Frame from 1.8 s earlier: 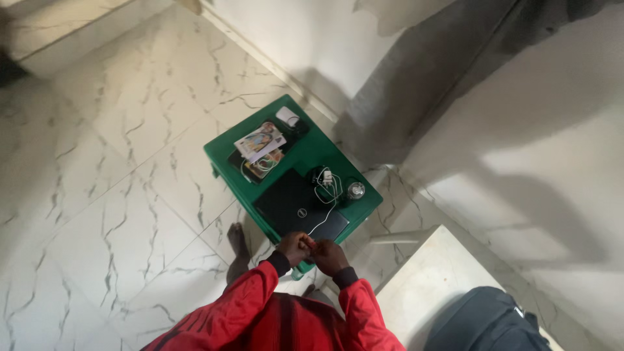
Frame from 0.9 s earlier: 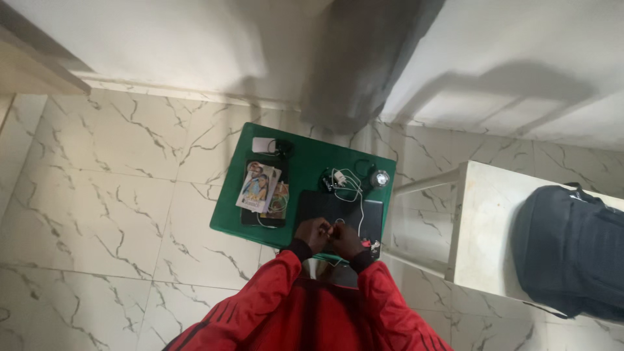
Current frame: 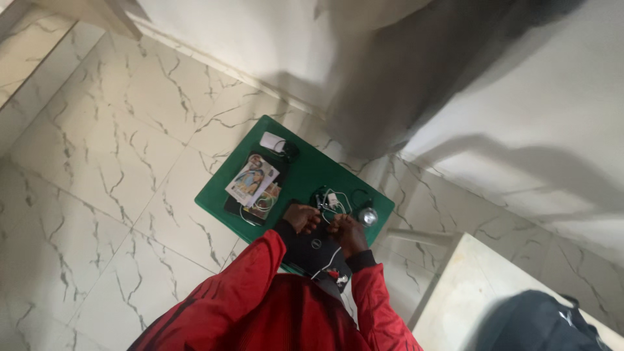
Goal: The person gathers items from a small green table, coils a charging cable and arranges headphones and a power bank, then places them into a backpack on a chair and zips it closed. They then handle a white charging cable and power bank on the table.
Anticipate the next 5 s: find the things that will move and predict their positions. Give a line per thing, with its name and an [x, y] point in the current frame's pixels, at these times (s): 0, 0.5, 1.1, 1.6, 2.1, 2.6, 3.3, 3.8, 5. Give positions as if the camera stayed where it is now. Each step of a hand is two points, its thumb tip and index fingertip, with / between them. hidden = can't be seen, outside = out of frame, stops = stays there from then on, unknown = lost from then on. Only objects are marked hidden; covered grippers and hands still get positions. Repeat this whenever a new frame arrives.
black power adapter with cable: [290, 150] [290, 150] [290, 150] [306, 165] [300, 213] [393, 247] outside outside outside
left hand: [324, 205]/[327, 211] [290, 146]/[289, 150] [306, 137]/[308, 130] [319, 156]/[311, 156] [293, 235]/[319, 257] [254, 316]/[261, 307] outside outside outside
right hand: [336, 213]/[333, 212] [297, 158]/[296, 158] [306, 168]/[304, 168] [324, 222]/[322, 220] [369, 255]/[354, 237] [407, 303]/[411, 274] outside outside outside

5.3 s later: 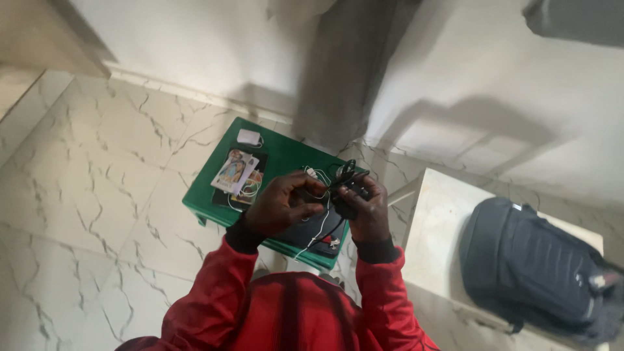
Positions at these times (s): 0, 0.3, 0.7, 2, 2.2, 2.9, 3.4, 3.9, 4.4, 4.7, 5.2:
black power adapter with cable: [349, 188] [345, 198] [365, 197] [329, 179] [327, 181] [346, 185] [337, 176] [320, 181] [324, 191] [345, 194] [349, 188]
left hand: [318, 209]/[319, 195] [314, 200]/[314, 193] [338, 207]/[342, 201] [295, 166]/[298, 161] [303, 172]/[302, 166] [326, 192]/[327, 176] [317, 183]/[316, 177] [299, 181]/[299, 168] [297, 197]/[304, 191] [312, 202]/[317, 202] [303, 214]/[303, 209]
right hand: [343, 191]/[342, 178] [344, 195]/[344, 180] [359, 193]/[357, 176] [341, 185]/[336, 169] [344, 183]/[336, 164] [341, 173]/[333, 173] [329, 179]/[323, 176] [309, 188]/[301, 175] [316, 192]/[307, 189] [343, 183]/[333, 176] [352, 174]/[340, 172]

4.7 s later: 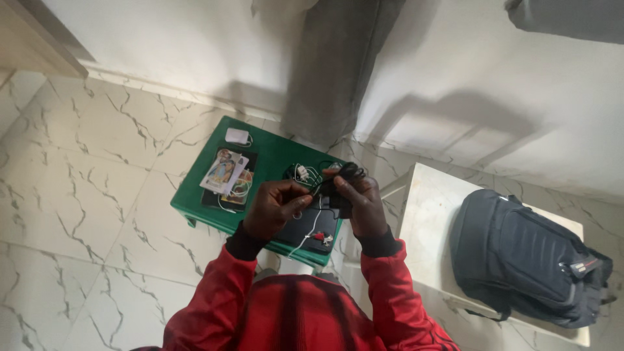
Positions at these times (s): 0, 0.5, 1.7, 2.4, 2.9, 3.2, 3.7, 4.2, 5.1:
black power adapter with cable: [339, 190] [343, 184] [316, 188] [331, 188] [325, 188] [315, 185] [316, 192] [330, 192] [335, 194]
left hand: [308, 199]/[311, 198] [298, 212]/[297, 206] [291, 187]/[294, 183] [313, 192]/[313, 186] [305, 190]/[306, 184] [298, 191]/[296, 185] [298, 190]/[290, 187] [307, 192]/[304, 190] [311, 199]/[309, 194]
right hand: [337, 179]/[327, 172] [346, 170]/[334, 168] [319, 182]/[306, 175] [331, 182]/[323, 173] [325, 186]/[317, 175] [316, 184]/[306, 175] [324, 184]/[314, 182] [334, 190]/[329, 175] [330, 198]/[327, 186]

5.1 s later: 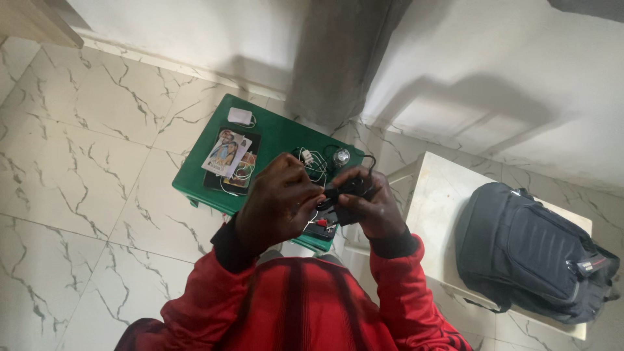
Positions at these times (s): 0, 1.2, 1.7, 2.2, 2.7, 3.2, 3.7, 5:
black power adapter with cable: [349, 196] [347, 206] [351, 209] [347, 202] [348, 203] [362, 200] [350, 195] [360, 215]
left hand: [322, 201]/[321, 196] [324, 215]/[317, 211] [327, 222]/[322, 220] [326, 209]/[322, 203] [322, 208]/[325, 204] [346, 200]/[341, 200] [336, 197]/[333, 195] [333, 217]/[340, 221]
right hand: [342, 200]/[340, 185] [341, 211]/[341, 197] [344, 217]/[340, 203] [335, 208]/[331, 193] [342, 207]/[333, 195] [357, 200]/[347, 191] [347, 195]/[333, 187] [359, 211]/[358, 211]

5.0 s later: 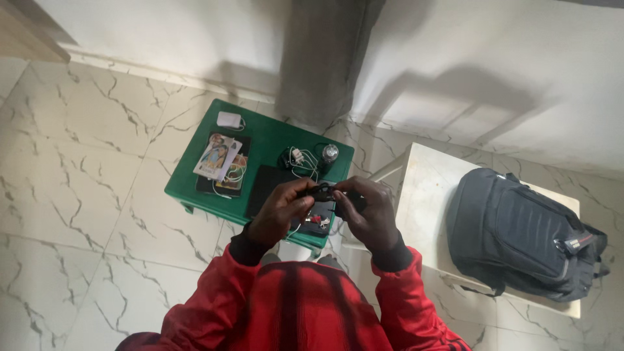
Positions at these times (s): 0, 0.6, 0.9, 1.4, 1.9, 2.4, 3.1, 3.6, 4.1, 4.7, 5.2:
black power adapter with cable: [336, 195] [326, 190] [311, 187] [333, 213] [318, 186] [312, 190] [303, 205] [297, 213] [304, 209] [314, 202] [310, 193]
left hand: [311, 198]/[318, 203] [320, 187]/[318, 176] [310, 186]/[316, 184] [267, 158]/[284, 148] [298, 195]/[314, 149] [309, 202]/[324, 152] [288, 207]/[305, 181] [279, 189]/[274, 185] [289, 179]/[285, 172] [298, 175]/[295, 170] [290, 184]/[295, 177]
right hand: [335, 192]/[335, 191] [332, 195]/[329, 189] [311, 191]/[314, 185] [341, 199]/[333, 193] [311, 204]/[308, 182] [321, 206]/[310, 181] [312, 215]/[299, 207] [288, 210]/[295, 217] [297, 206]/[301, 218] [303, 208]/[291, 202] [302, 188]/[299, 182]

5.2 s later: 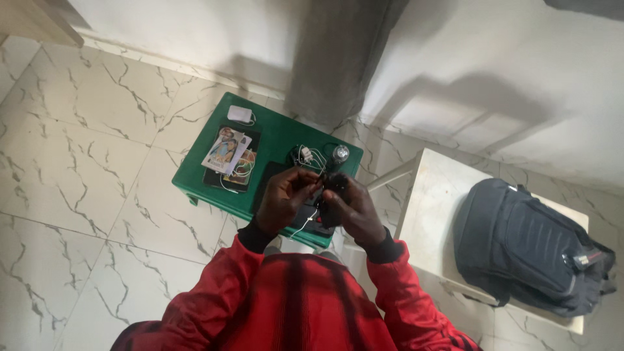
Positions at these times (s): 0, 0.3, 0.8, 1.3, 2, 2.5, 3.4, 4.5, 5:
black power adapter with cable: [332, 197] [333, 189] [341, 185] [312, 190] [326, 176] [328, 173] [309, 163] [319, 188] [400, 197]
left hand: [312, 186]/[318, 180] [316, 185]/[321, 176] [322, 192]/[331, 174] [316, 199]/[317, 185] [308, 168]/[310, 165] [320, 182]/[321, 170] [308, 167]/[310, 163] [314, 193]/[316, 188] [382, 165]/[382, 166]
right hand: [327, 192]/[323, 185] [324, 185]/[327, 176] [328, 189]/[335, 171] [320, 201]/[320, 194] [332, 183]/[332, 175] [331, 177]/[336, 163] [308, 175]/[312, 155] [325, 196]/[328, 193] [403, 189]/[395, 193]

